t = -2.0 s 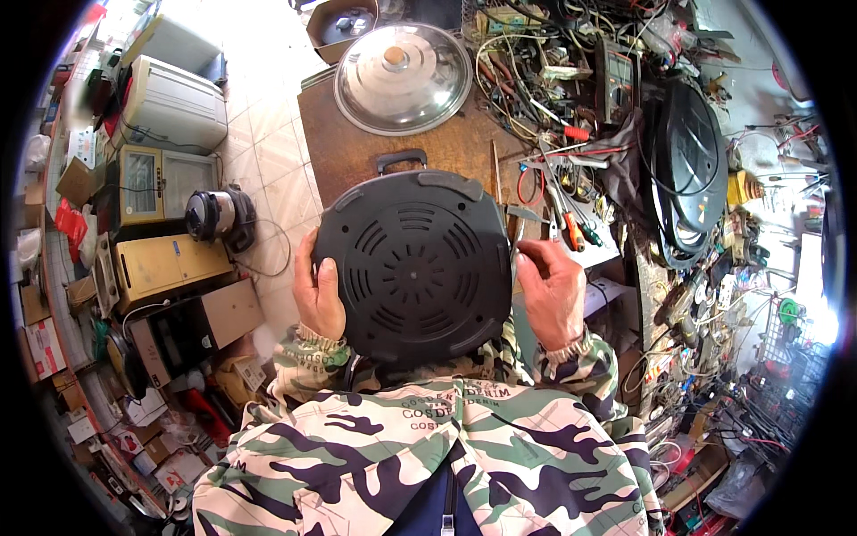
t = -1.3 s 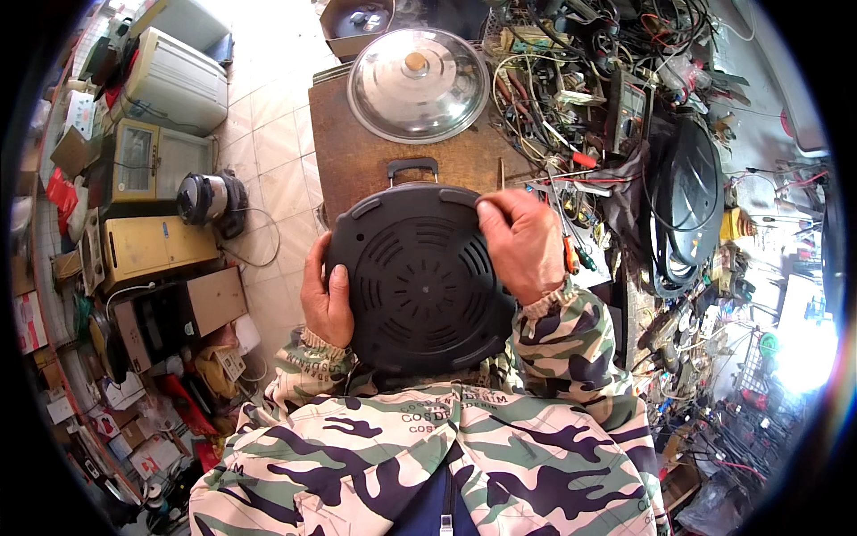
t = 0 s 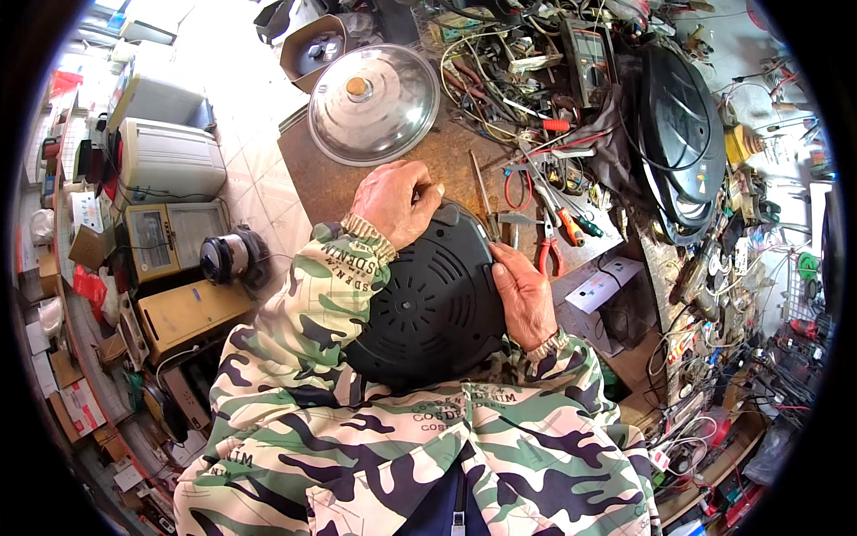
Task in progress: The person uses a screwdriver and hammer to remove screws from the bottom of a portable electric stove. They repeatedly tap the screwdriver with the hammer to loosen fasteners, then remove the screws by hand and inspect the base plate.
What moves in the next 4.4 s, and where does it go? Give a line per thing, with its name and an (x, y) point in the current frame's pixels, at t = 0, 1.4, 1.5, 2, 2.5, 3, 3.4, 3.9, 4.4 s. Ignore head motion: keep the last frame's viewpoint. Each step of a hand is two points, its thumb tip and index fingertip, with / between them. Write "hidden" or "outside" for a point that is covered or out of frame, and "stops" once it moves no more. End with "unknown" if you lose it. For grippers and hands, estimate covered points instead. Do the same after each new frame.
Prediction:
electric cooking pot with black vented base: (422, 295) (418, 290) (418, 290) (420, 289) (423, 289) (423, 289) (417, 291) (444, 316) (444, 316)
long dark-handled screwdriver: (516, 239) (528, 323) (529, 327) (547, 200) (494, 250) (453, 237) (475, 237) (533, 242) (509, 232)
left hand: (438, 190)/(418, 191) (363, 218)/(352, 210) (361, 219)/(352, 211) (361, 221)/(354, 210) (358, 214)/(360, 210) (346, 207)/(366, 208) (361, 215)/(382, 211) (545, 272)/(547, 227) (566, 288)/(585, 252)
right hand: (494, 267)/(492, 247) (501, 251)/(516, 239) (501, 248)/(515, 234) (580, 234)/(583, 208) (563, 276)/(550, 240) (525, 255)/(489, 234) (516, 257)/(499, 225) (519, 251)/(535, 221) (408, 172)/(414, 73)

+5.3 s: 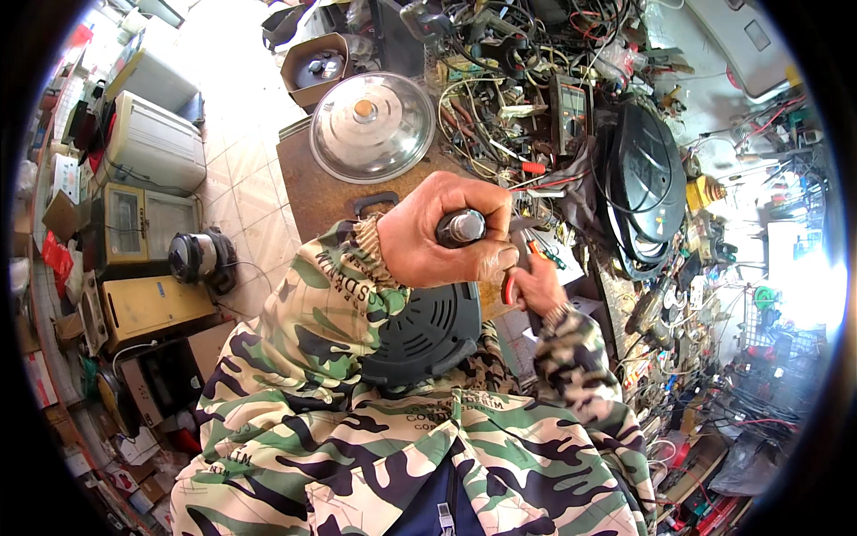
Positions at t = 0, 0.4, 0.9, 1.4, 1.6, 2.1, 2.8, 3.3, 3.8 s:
long dark-handled screwdriver: (461, 228) (468, 233) (475, 226) (471, 230) (491, 236) (478, 229) (474, 225) (472, 226) (465, 224)
steel hammer with dark handle: (524, 244) (595, 240) (584, 231) (620, 205) hidden (595, 214) (768, 199) (581, 215) (565, 221)
left hand: (508, 264)/(474, 247) (529, 262)/(508, 250) (514, 252)/(512, 243) (511, 262)/(487, 251) (527, 265)/(498, 257) (516, 264)/(492, 250) (507, 259)/(482, 246) (514, 257)/(482, 249) (507, 252)/(487, 246)
right hand: (512, 270)/(517, 277) (597, 326)/(620, 311) (575, 313)/(609, 310) (613, 309)/(638, 299) (727, 374)/(718, 333) (608, 307)/(633, 298) (680, 298)/(684, 287) (606, 302)/(630, 296) (576, 304)/(601, 301)

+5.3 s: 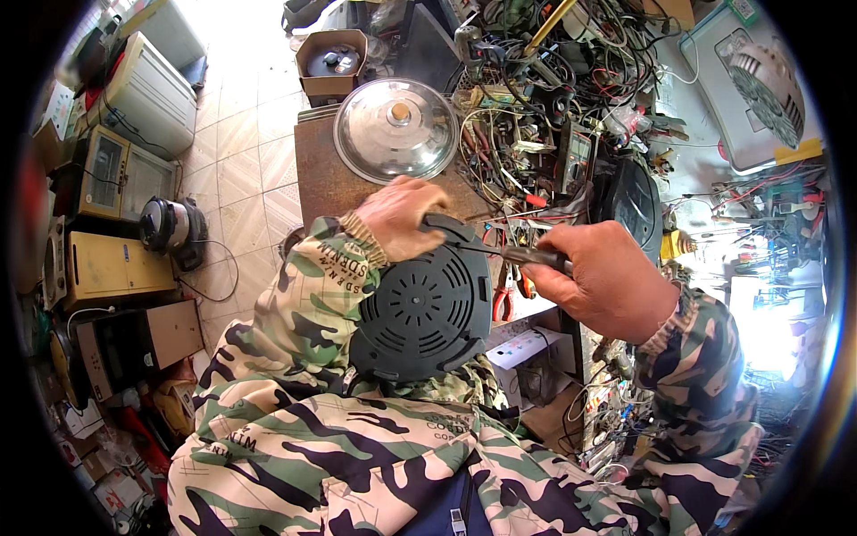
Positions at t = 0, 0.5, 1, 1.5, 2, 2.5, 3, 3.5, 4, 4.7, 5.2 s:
electric cooking pot with black vented base: (422, 297) (413, 286) (413, 262) (420, 280) (410, 295) (393, 296) (386, 312) (399, 304) stops
long dark-handled screwdriver: (509, 252) (516, 263) (512, 268) (515, 256) (556, 253) (485, 275) (460, 331) (492, 324) (496, 307) (510, 320) (506, 332)
left hand: (439, 235)/(441, 203) (429, 253)/(419, 229) (424, 260)/(422, 218) (427, 254)/(428, 217) (367, 233)/(351, 197) (319, 283)/(318, 260) (368, 247)/(364, 219) (387, 249)/(383, 215) (324, 254)/(307, 224) (307, 268)/(323, 244) (311, 269)/(326, 244)
right hand: (533, 269)/(557, 270) (540, 280)/(568, 292) (547, 294)/(559, 274) (541, 274)/(564, 276) (573, 300)/(588, 295) (478, 317)/(477, 317) (446, 371)/(432, 370) (474, 352)/(473, 356) (473, 338)/(467, 331) (486, 344)/(481, 339) (488, 347)/(480, 344)

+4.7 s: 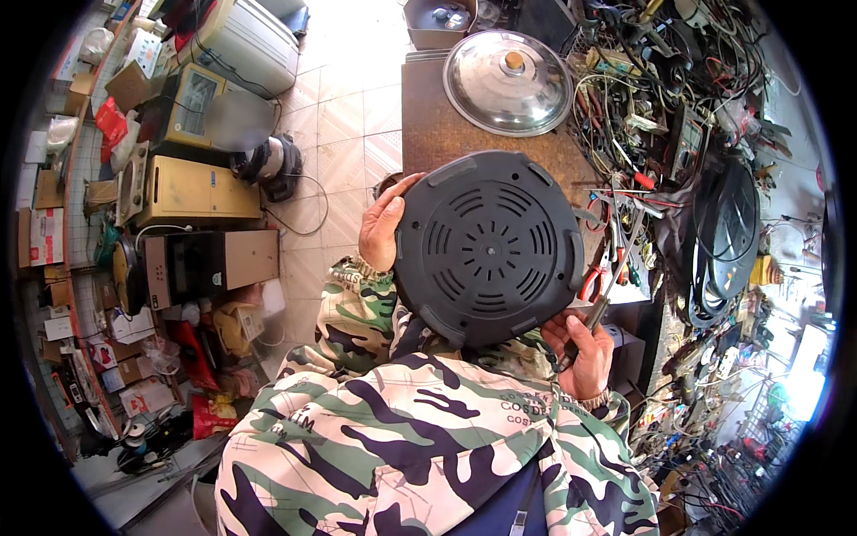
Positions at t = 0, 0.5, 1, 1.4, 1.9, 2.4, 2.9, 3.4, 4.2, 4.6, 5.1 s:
long dark-handled screwdriver: (603, 297) (595, 309) (584, 304) (582, 310) (576, 312) (564, 315) (558, 314) (549, 316) stops
left hand: (399, 197)/(420, 176) (403, 198)/(423, 177) (402, 197)/(421, 175) (399, 197)/(418, 175) (393, 194)/(412, 172) (392, 192)/(408, 169) (392, 189)/(406, 168) (394, 187)/(410, 168) (392, 185)/(406, 163) (454, 302)/(469, 262) (451, 339)/(461, 323)
right hand: (572, 318)/(567, 312) (573, 322)/(565, 317) (559, 328)/(551, 323) (553, 332)/(545, 325) (546, 332)/(536, 325) (532, 336)/(524, 325) (527, 335)/(518, 325) (520, 338)/(507, 329) (512, 338)/(500, 327) (517, 342)/(503, 331) (515, 342)/(503, 334)

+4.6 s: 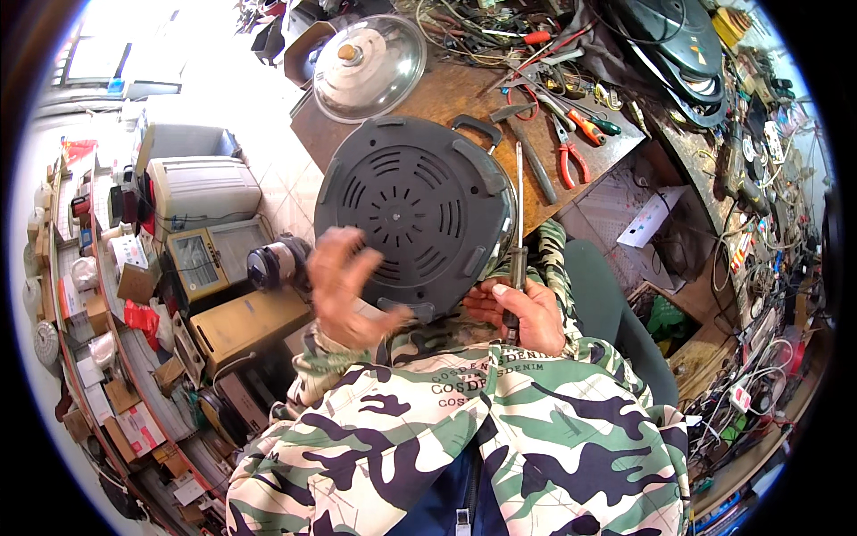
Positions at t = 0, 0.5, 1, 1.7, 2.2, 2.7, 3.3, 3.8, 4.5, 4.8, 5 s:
electric cooking pot with black vented base: (411, 217) (409, 216) (407, 216) (399, 207) (381, 182) (367, 161) (360, 165) (350, 175) (346, 165) (337, 159) (338, 150)
long dark-handled screwdriver: (520, 247) (516, 245) (537, 231) (533, 204) (521, 184) (519, 190) (491, 141) (331, 152) (318, 151) (312, 104) (375, 59)
left hand: (397, 291)/(372, 249) (428, 323)/(417, 305) (425, 322)/(412, 308) (426, 318)/(406, 293) (356, 256)/(320, 231) (315, 173)/(285, 157) (338, 169)/(304, 153) (352, 189)/(312, 165) (343, 164)/(325, 149) (323, 141)/(305, 129) (326, 132)/(306, 121)
right hand: (499, 287)/(483, 284) (497, 289)/(483, 287) (507, 277)/(495, 261) (511, 259)/(495, 249) (503, 233)/(493, 231) (510, 247)/(510, 248) (489, 200)/(504, 185) (386, 149)/(366, 114) (374, 139)/(356, 106) (351, 119)/(342, 79) (378, 106)/(392, 64)

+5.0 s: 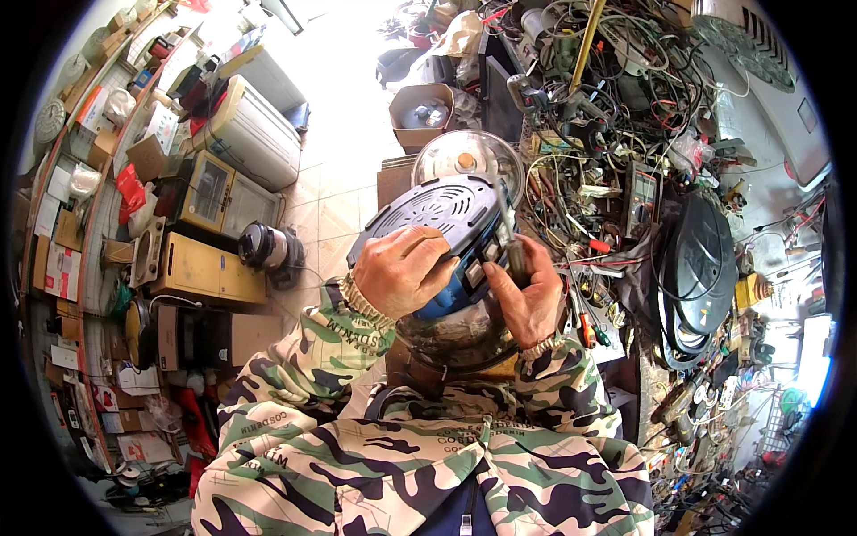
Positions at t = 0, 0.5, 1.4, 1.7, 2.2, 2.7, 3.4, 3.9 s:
electric cooking pot with black vented base: (445, 275) (457, 267) (440, 269) (444, 266) (463, 306) (470, 311) (475, 316) (459, 313)
long dark-handled screwdriver: (506, 228) (527, 237) (539, 275) (545, 303) hidden hidden hidden hidden
left hand: (448, 260)/(444, 245) (441, 231)/(436, 218) (439, 265)/(430, 250) (461, 304)/(450, 290) (485, 393)/(490, 383) (498, 397)/(500, 391) (494, 402)/(498, 393) (485, 405)/(494, 394)
right hand: (488, 265)/(512, 237) (514, 270)/(520, 273) (518, 310)/(520, 307) (529, 327)/(529, 331) (526, 354)/(524, 342) (531, 367)/(528, 355) (537, 353)/(540, 345) (528, 354)/(534, 346)

